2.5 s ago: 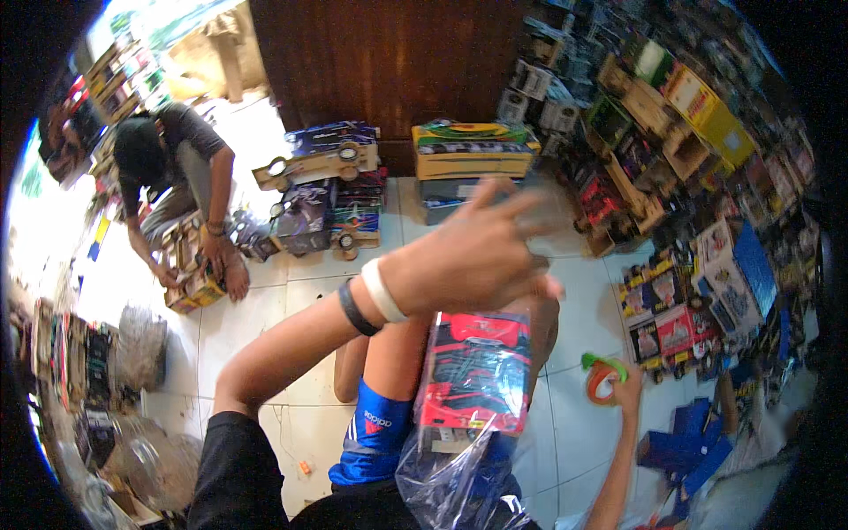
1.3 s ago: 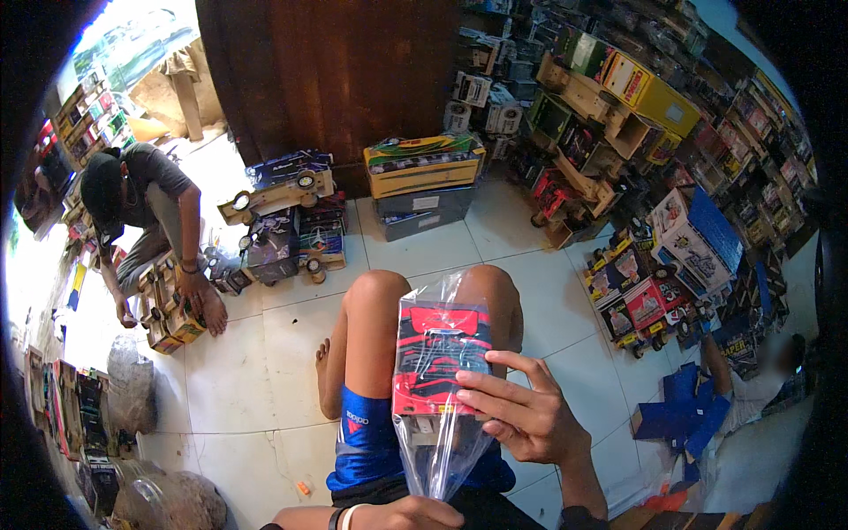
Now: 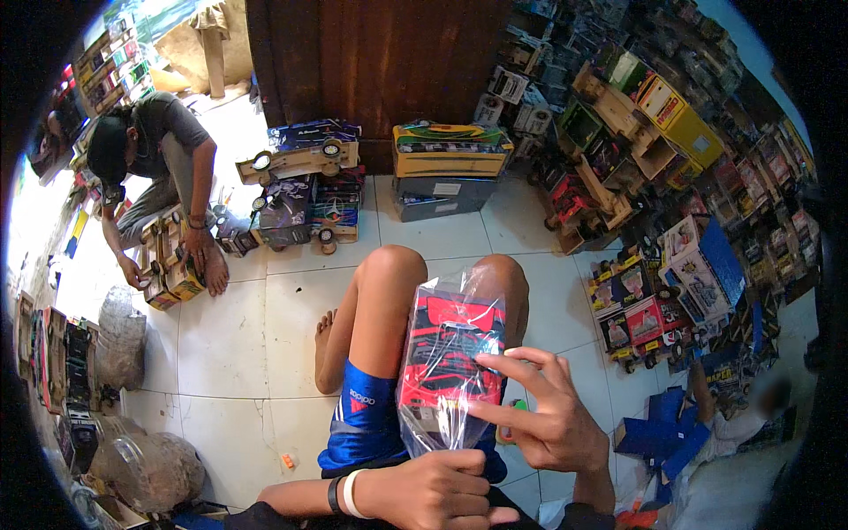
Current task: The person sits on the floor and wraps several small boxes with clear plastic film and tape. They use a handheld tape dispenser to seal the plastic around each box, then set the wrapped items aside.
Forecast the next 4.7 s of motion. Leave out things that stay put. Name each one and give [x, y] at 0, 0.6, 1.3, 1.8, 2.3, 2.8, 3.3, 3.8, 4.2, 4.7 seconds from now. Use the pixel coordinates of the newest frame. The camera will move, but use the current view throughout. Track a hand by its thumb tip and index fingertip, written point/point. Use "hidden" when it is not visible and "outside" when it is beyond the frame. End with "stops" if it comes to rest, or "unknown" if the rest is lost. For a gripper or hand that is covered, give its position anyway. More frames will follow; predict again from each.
red toy bus in clear plastic wrap: [453, 358] [450, 364] [440, 352] [438, 293] [460, 291] [410, 323] [414, 319] [400, 323] stops
left hand: [503, 520]/[456, 519] outside outside [507, 395]/[470, 291] [361, 336]/[364, 322] [322, 318]/[324, 314] [324, 321]/[325, 316] [308, 305]/[317, 312] [307, 306]/[311, 304] [296, 318]/[298, 315]
right hand: [499, 424]/[462, 405] [467, 462]/[447, 443] [467, 476]/[445, 440] [409, 344]/[381, 326] [472, 256]/[468, 242] [488, 303]/[490, 296] [377, 337]/[373, 303] [530, 289]/[530, 290] [391, 313]/[391, 299] [455, 273]/[457, 261]

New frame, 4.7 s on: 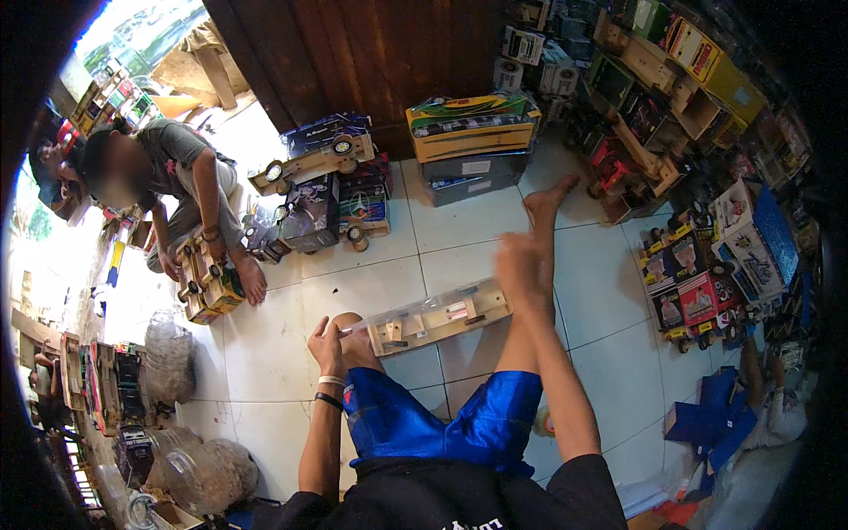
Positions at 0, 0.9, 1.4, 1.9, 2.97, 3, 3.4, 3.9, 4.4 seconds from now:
left hand: [333, 323]/[335, 318] [421, 316]/[422, 313] [421, 310]/[419, 314] [429, 318]/[427, 313] [429, 314]/[432, 309] [429, 314]/[430, 310] [431, 308]/[423, 307] [436, 317]/[435, 309] [430, 315]/[433, 313]
right hand: [491, 262]/[492, 248] [440, 307]/[441, 305] [499, 277]/[498, 271] [436, 309]/[435, 311] [436, 304]/[440, 305] [437, 306]/[440, 305] [441, 310]/[441, 307] [444, 311]/[441, 307] [566, 399]/[586, 406]

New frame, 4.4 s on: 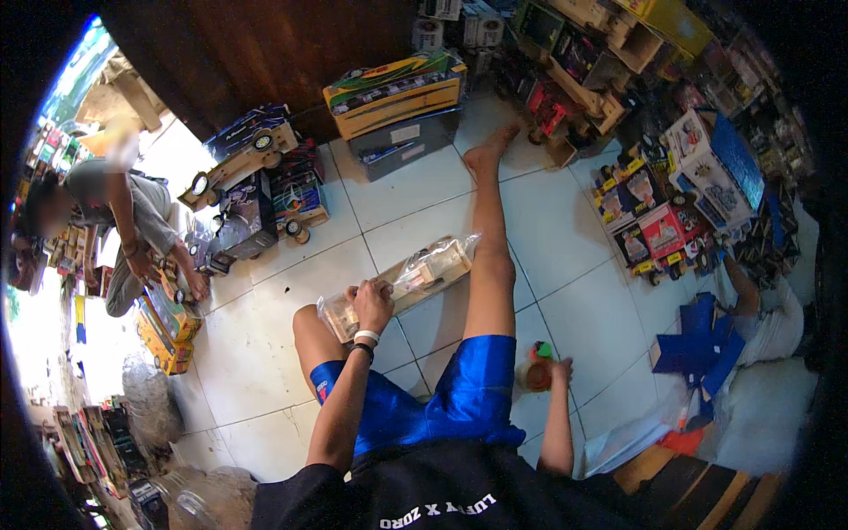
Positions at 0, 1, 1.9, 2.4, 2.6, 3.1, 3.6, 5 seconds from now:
red toy bus in clear plastic wrap: [400, 286] [404, 284] [402, 286] [396, 280] [395, 273] [402, 255] [411, 209] [355, 337]
green tape dispenser with orange roll: [537, 370] [373, 260] [426, 341] [454, 339] [467, 338] [536, 343] [540, 358] [540, 358]
left hand: [386, 293]/[389, 291] [392, 295]/[393, 286] [388, 295]/[390, 289] [389, 315]/[413, 298] [388, 332]/[399, 316] [414, 275]/[377, 224] [432, 299]/[368, 264] [456, 500]/[449, 499]
right hand: [544, 350]/[566, 353] [377, 246]/[377, 236] [434, 356]/[426, 328] [411, 345]/[405, 332] [473, 339]/[477, 319] [538, 340]/[550, 332] [487, 214]/[496, 199] [424, 456]/[406, 436]

